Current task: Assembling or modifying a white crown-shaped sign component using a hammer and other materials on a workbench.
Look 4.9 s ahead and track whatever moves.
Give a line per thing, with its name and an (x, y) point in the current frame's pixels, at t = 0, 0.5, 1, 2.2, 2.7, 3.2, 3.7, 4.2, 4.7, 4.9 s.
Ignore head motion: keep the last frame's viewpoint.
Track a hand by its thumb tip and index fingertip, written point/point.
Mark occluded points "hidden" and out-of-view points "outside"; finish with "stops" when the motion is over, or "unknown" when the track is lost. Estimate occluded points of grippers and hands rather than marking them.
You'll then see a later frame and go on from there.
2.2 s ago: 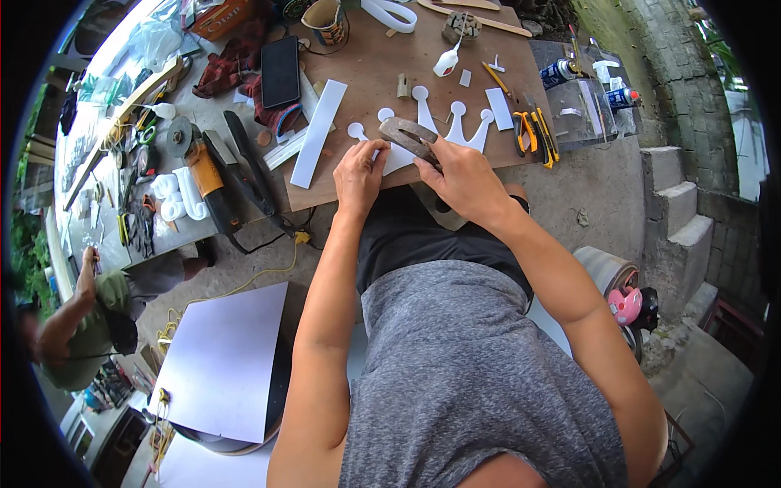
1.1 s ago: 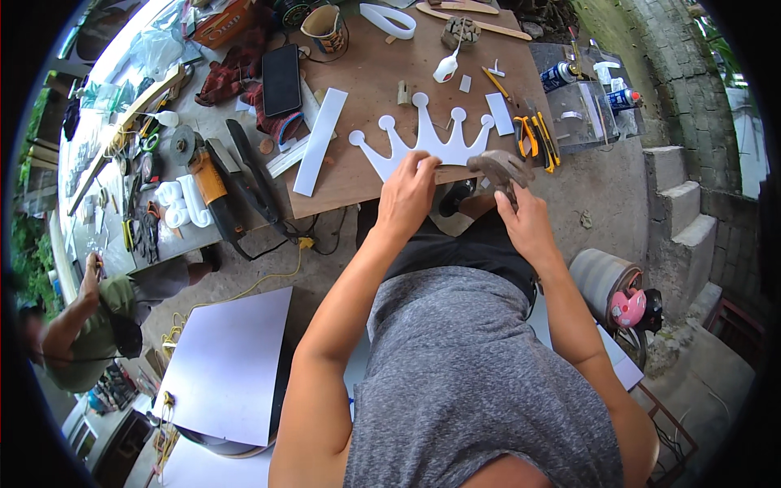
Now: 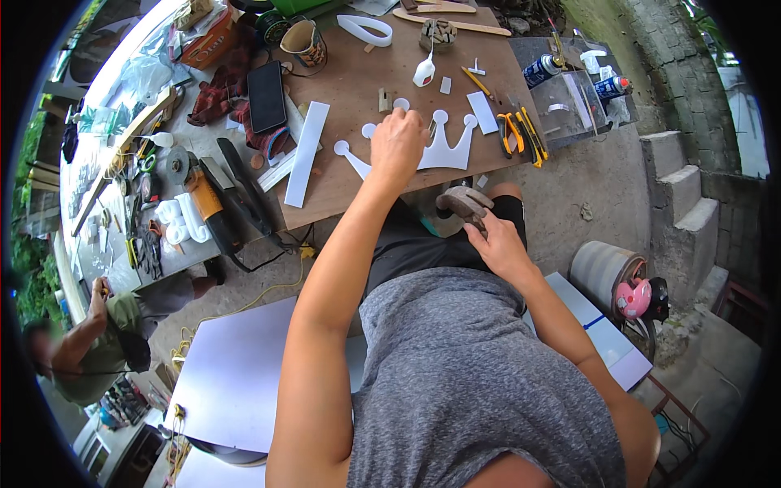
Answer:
claw hammer: (471, 211) (484, 213) (478, 216) (481, 216) (482, 218) (480, 220) (472, 216) (465, 208) (446, 192) (431, 172)
left hand: (425, 131)/(417, 125) (437, 129)/(426, 126) (432, 122)/(418, 113) (418, 121)/(416, 118) (443, 149)/(442, 142) (439, 160)/(440, 150) (345, 171)/(340, 163) (364, 162)/(362, 158) (367, 164)/(365, 160) (369, 164)/(367, 161)
right hand: (468, 226)/(478, 221) (479, 227)/(488, 224) (476, 232)/(486, 230) (479, 232)/(489, 230) (479, 233)/(487, 229) (477, 236)/(486, 230) (471, 233)/(479, 223) (462, 225)/(470, 209) (447, 207)/(458, 197) (431, 192)/(445, 185)

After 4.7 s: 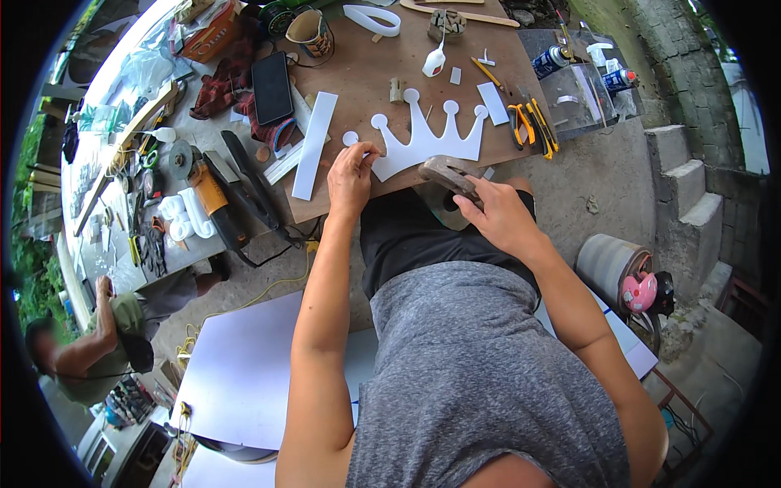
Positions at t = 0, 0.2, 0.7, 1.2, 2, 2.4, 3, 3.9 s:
claw hammer: (458, 183) (442, 163) (401, 154) (401, 150) (490, 160) (500, 186) (484, 192) (436, 162)
small thin nail: (430, 111) (430, 111) (430, 111) (430, 111) hidden hidden (363, 134) (378, 152)
left hand: (375, 156)/(373, 152) (377, 156)/(375, 153) (378, 157)/(372, 152) (379, 156)/(374, 150) (419, 114)/(420, 107) (429, 109)/(427, 101) (365, 139)/(365, 126) (368, 150)/(369, 146)
right hand: (459, 199)/(469, 188) (442, 184)/(457, 176) (405, 171)/(419, 163) (408, 172)/(423, 162) (485, 178)/(487, 162) (492, 200)/(495, 181) (480, 207)/(481, 194) (437, 184)/(445, 170)

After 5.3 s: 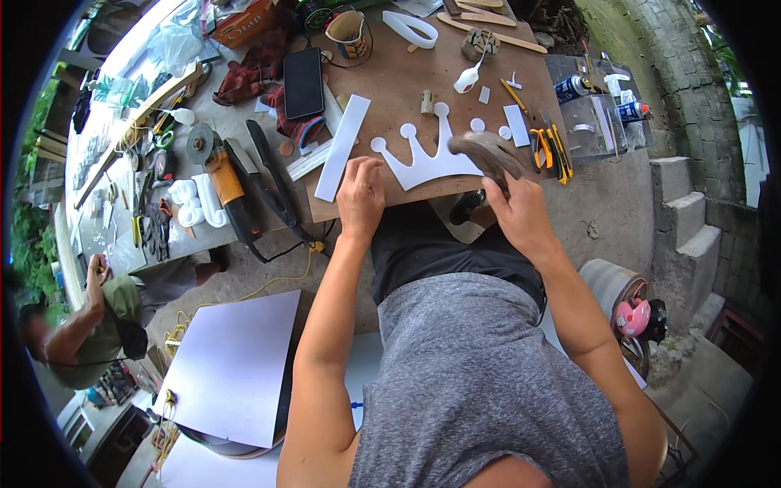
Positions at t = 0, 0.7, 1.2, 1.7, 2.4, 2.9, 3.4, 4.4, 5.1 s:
claw hammer: (492, 162) (515, 207) (521, 224) (534, 232) (525, 228) (521, 232) (513, 221) (481, 222) (463, 190)
long white plastic strip: (342, 148) (342, 148) (342, 148) (342, 148) (342, 148) (342, 148) (342, 148) (360, 139) (365, 131)
left hand: (378, 172)/(380, 158) (344, 128)/(345, 116) (340, 35)/(334, 30) (335, 38)/(330, 34) (363, 80)/(357, 81) (375, 90)/(368, 88) (371, 144)/(367, 137) (387, 150)/(388, 143) (385, 150)/(387, 145)
right hand: (486, 182)/(488, 165) (509, 223)/(512, 207) (516, 238)/(519, 226) (528, 246)/(530, 243) (520, 241)/(522, 227) (516, 246)/(518, 234) (508, 237)/(510, 223) (480, 238)/(485, 222) (462, 209)/(472, 197)

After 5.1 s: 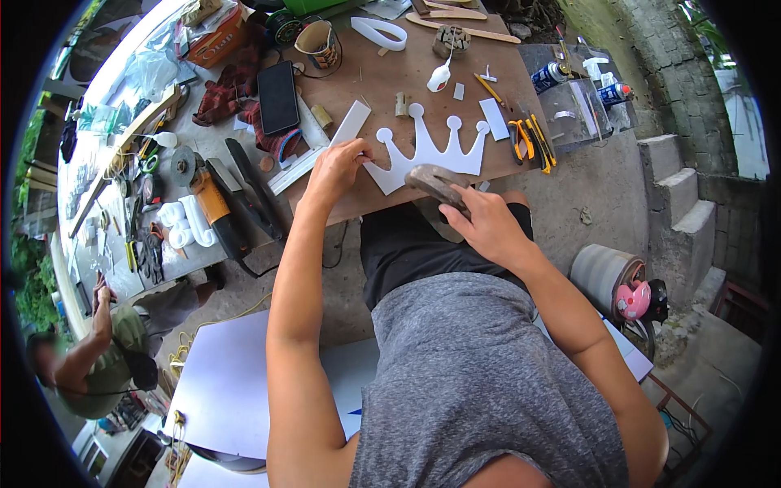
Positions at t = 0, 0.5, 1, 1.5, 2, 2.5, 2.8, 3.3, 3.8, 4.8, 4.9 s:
claw hammer: (443, 190) (385, 159) (377, 156) (375, 158) (383, 153) (444, 156) (519, 202) (539, 183) (541, 113) (527, 101) (527, 101)
left hand: (364, 157)/(365, 152) (368, 158)/(365, 153) (368, 155)/(367, 151) (368, 155)/(368, 153) (369, 156)/(369, 148) (357, 162)/(359, 149) (359, 195)/(354, 188) (418, 220)/(414, 210) (386, 230)/(380, 221) (325, 189)/(298, 173) (323, 191)/(297, 175)
right hand: (444, 209)/(453, 196) (401, 176)/(416, 168) (401, 172)/(415, 164) (398, 171)/(413, 164) (402, 169)/(416, 164) (452, 177)/(457, 167) (506, 194)/(504, 195) (508, 169)/(507, 165) (511, 96)/(514, 95) (496, 85)/(504, 77) (486, 85)/(492, 80)

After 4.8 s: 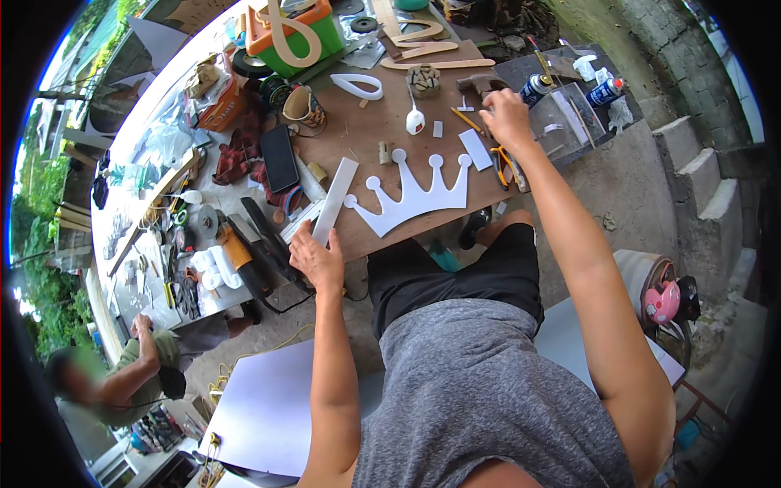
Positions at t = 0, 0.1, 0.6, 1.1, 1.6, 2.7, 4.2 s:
left hand: (333, 233)/(307, 221) (332, 235)/(307, 223) (348, 268)/(330, 256) (360, 265)/(349, 251) (367, 272)/(363, 263) (391, 224)/(421, 217) (370, 298)/(378, 297)
right hand: (481, 111)/(488, 101) (471, 113)/(477, 106) (472, 105)/(472, 105) (471, 98)/(469, 92) (469, 105)/(469, 98) (436, 174)/(441, 167) (402, 271)/(399, 260)

